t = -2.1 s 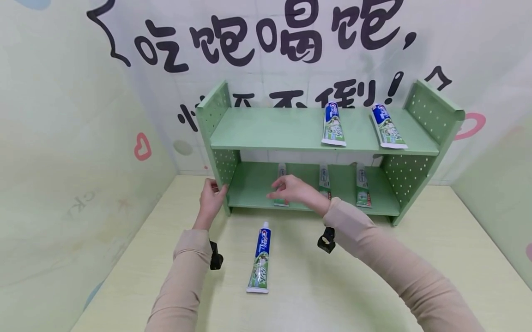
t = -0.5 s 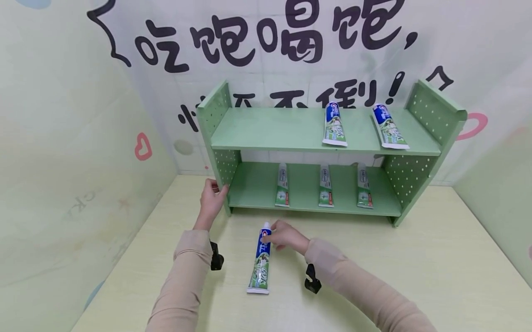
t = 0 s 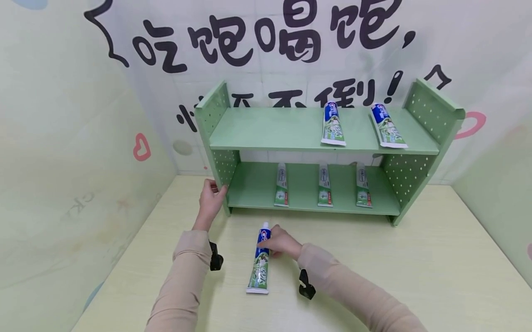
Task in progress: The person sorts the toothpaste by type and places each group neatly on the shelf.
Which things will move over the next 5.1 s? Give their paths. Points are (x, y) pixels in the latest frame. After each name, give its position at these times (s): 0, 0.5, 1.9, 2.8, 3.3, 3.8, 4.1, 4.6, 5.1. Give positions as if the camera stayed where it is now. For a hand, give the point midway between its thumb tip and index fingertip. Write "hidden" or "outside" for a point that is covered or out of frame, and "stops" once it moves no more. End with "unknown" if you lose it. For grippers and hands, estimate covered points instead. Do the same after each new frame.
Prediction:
blue and green Crest toothpaste tube: (261, 260) (261, 260) (268, 253) (280, 235) (283, 227) (286, 221) (287, 215) (289, 207) (290, 196)
right hand: (255, 240) (255, 240) (258, 236) (266, 219) (270, 209) (272, 203) (273, 197) (273, 189) (273, 177)

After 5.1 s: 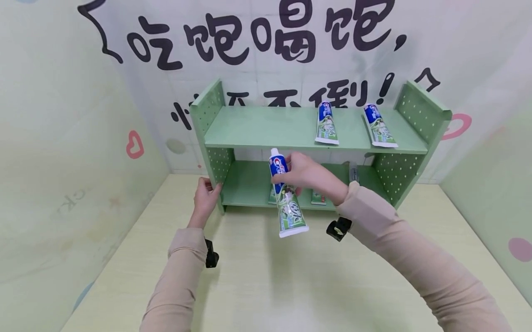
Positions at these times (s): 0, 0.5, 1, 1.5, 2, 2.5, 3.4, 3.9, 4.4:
blue and green Crest toothpaste tube: (285, 194) (288, 169) (290, 154) (286, 139) (283, 129) (279, 123) stops
right hand: (268, 174) (273, 149) (275, 137) (271, 128) (269, 119) (270, 109) (272, 113) (273, 113) (278, 115)

